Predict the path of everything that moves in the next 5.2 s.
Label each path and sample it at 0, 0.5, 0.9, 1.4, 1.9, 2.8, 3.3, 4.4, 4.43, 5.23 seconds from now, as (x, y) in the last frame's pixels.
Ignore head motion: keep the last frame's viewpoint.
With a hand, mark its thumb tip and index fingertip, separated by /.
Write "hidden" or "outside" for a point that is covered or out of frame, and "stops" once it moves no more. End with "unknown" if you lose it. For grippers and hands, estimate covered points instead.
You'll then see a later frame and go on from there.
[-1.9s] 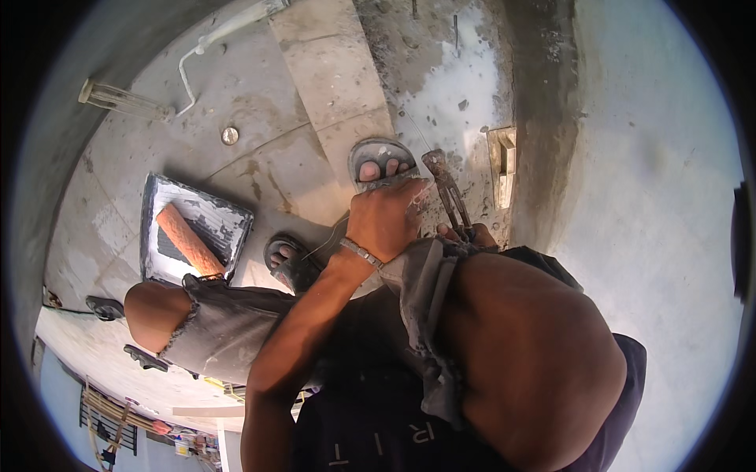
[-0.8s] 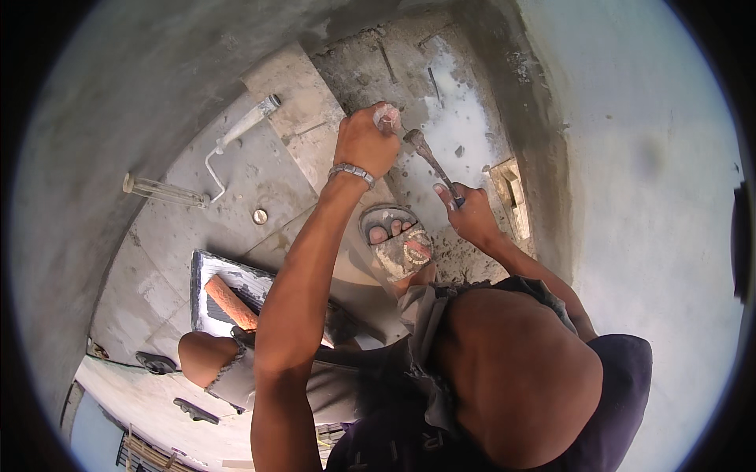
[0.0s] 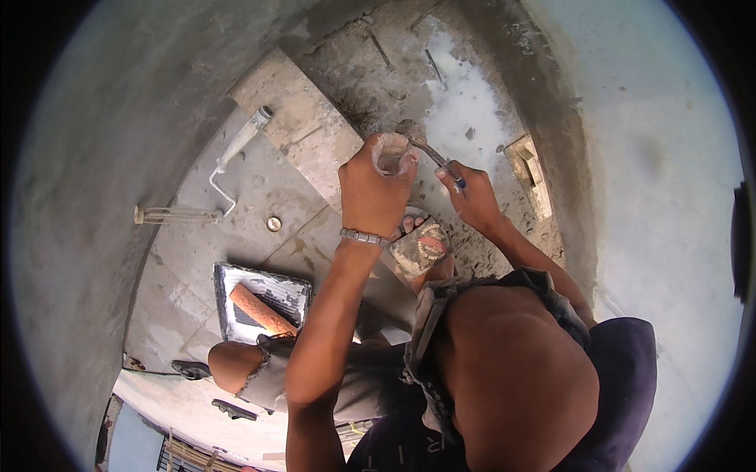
metal pincers with blue handles: (432, 155) (444, 180) (444, 174) (433, 173) (438, 164) (472, 146) (459, 182) (454, 133) (452, 133) (440, 110)
thin bent wire: hidden (377, 176) hidden hidden hidden hidden hidden hidden hidden (421, 63)
left hand: (410, 156)/(401, 145) (389, 173)/(392, 161) (393, 169)/(396, 158) (400, 168)/(403, 162) (403, 171)/(409, 161) (426, 164)/(422, 168) (427, 126)/(440, 134) (431, 103)/(425, 102) (429, 99)/(422, 99) (416, 72)/(408, 77)
right hand: (439, 173)/(446, 174) (449, 202)/(446, 210) (448, 198)/(446, 205) (448, 190)/(443, 195) (439, 197)/(441, 199) (474, 162)/(494, 169) (466, 192)/(472, 191) (455, 142)/(458, 167) (451, 140)/(451, 163) (435, 115)/(436, 141)

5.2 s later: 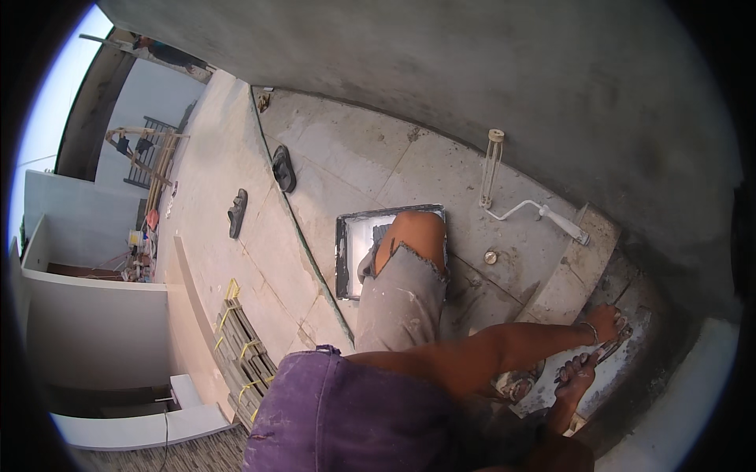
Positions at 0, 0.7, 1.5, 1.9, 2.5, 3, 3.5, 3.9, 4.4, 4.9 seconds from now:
metal pincers with blue handles: (602, 353) (563, 400) (561, 401) (551, 403) (540, 419) (570, 380) (548, 403) (541, 389) (544, 394) (539, 412)
thin bent wire: (622, 324) hidden hidden hidden hidden hidden (572, 361) (568, 358) (561, 354) (542, 347)
left hand: (617, 324)/(610, 321) (489, 165)/(470, 152) (569, 368)/(571, 368) (562, 358)/(568, 365) (553, 374)/(557, 382) (576, 348)/(584, 342) (565, 357)/(573, 353) (557, 361)/(564, 359) (562, 339)/(567, 351) (554, 330)/(558, 326)
right hand: (598, 351)/(581, 360) (548, 405)/(536, 417) (548, 378)/(537, 389) (538, 393)/(523, 403) (520, 433)/(499, 442) (556, 387)/(536, 397) (533, 415)/(509, 428) (540, 403)/(509, 413) (533, 421)/(537, 398) (526, 449)/(545, 424)

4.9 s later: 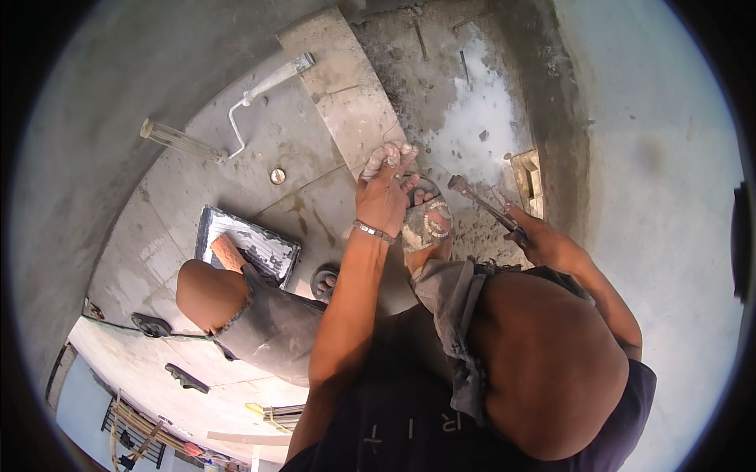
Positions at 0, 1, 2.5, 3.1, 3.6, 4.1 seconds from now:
metal pincers with blue handles: (487, 208) (452, 166) (466, 179) (461, 169) (478, 175) (489, 177)
thin bent wire: (404, 175) (366, 136) (368, 142) (410, 145) (436, 140) (448, 132)
left hand: (393, 151)/(392, 141) (358, 138)/(361, 132) (360, 158)/(363, 151) (409, 154)/(407, 148) (433, 157)/(430, 146) (445, 158)/(445, 148)
right hand: (520, 245)/(506, 208) (478, 186)/(470, 167) (476, 196)/(469, 179) (469, 198)/(472, 203) (479, 207)/(486, 202) (486, 209)/(495, 207)

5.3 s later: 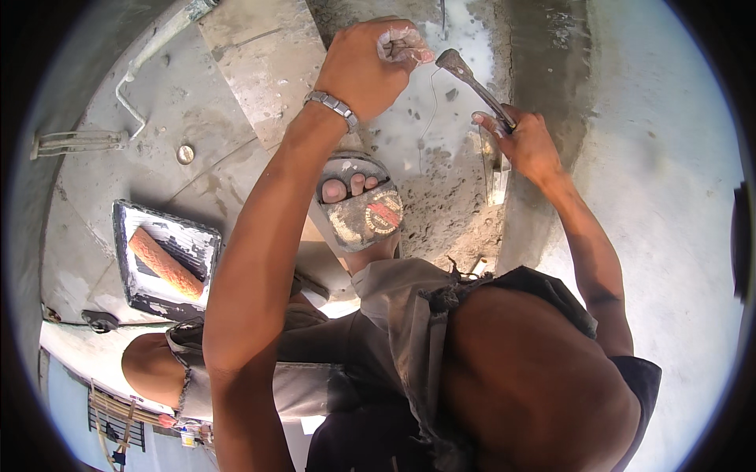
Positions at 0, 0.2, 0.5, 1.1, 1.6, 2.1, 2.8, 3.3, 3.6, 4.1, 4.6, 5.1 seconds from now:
metal pincers with blue handles: (477, 88) (483, 84) (460, 113) (554, 70) (381, 16) (34, 180) (137, 156) (143, 148) (147, 143) stops
thin bent wire: (433, 85) (444, 88) (425, 120) hidden hidden hidden hidden hidden hidden (55, 187) (54, 193) (82, 287)
left hand: (414, 54)/(413, 45) (423, 59)/(416, 52) (409, 21)/(395, 21) (440, 152)/(438, 138) (147, 123)/(198, 82) (39, 260)/(45, 234) (40, 225)/(43, 205) (93, 148)/(103, 141) (81, 185)/(86, 178) (49, 218)/(55, 204) (50, 206)/(55, 198) (56, 253)/(62, 241)
right hand: (476, 121)/(494, 125) (478, 117)/(495, 121) (465, 137)/(489, 136) (522, 88)/(527, 123) (378, 43)/(413, 41) (47, 176)/(73, 121) (160, 152)/(162, 127) (180, 144)/(173, 137) (117, 246)/(119, 229) (58, 183)/(63, 176) (53, 192)/(59, 180) (93, 100)/(106, 70)

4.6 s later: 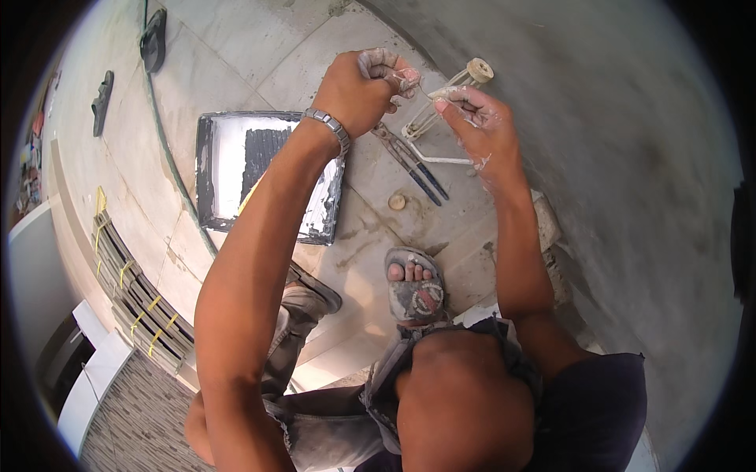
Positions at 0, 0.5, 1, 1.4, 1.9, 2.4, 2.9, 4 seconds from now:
paint roller frame with white handle: (443, 160) (443, 160) (433, 173) (311, 233) (202, 347) (222, 323) (236, 326) (224, 341)
thin bent wire: (423, 91) (322, 137) (216, 210) (159, 264) hidden hidden hidden hidden
left hand: (408, 78)/(408, 78) (347, 68)/(345, 67) (207, 195)/(208, 179) (157, 278)/(162, 252) (154, 310)/(153, 289) (240, 310)/(219, 291) (257, 322)/(241, 306) (243, 310)/(232, 300)
right hand: (434, 105)/(434, 104) (479, 137)/(492, 141) (478, 176)/(497, 186) (428, 194)/(451, 188) (277, 294)/(292, 265) (308, 305)/(321, 292) (327, 305)/(335, 297) (255, 298)/(260, 286)

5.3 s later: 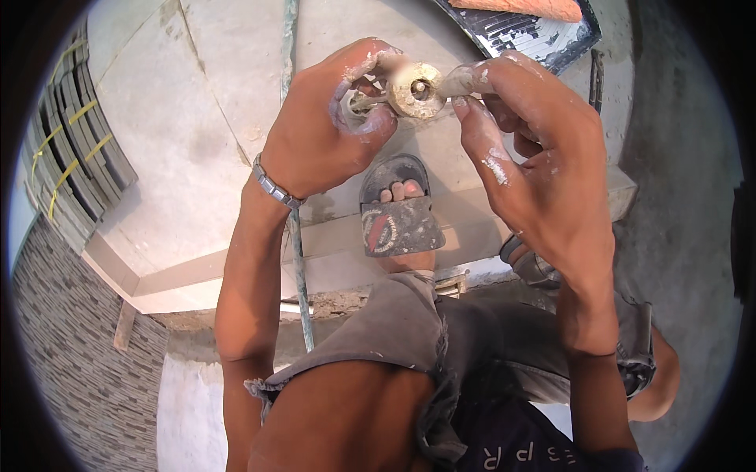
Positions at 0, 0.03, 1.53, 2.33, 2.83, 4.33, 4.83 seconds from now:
paint roller frame with white handle: (439, 113) (439, 111) (463, 99) (452, 99) (456, 99) (404, 105) (411, 115)
thin bent wire: hidden hidden (645, 206) (663, 173) (667, 171) hidden hidden
left hand: (388, 109)/(401, 69) (389, 110)/(402, 70) (389, 136)/(394, 93) (390, 135)/(396, 97) (390, 140)/(397, 96) (383, 128)/(385, 92) (388, 142)/(394, 100)
right hand: (473, 111)/(472, 87) (474, 111)/(473, 87) (489, 169)/(478, 139) (504, 158)/(489, 136) (496, 183)/(483, 143) (461, 118)/(432, 82) (462, 127)/(431, 100)

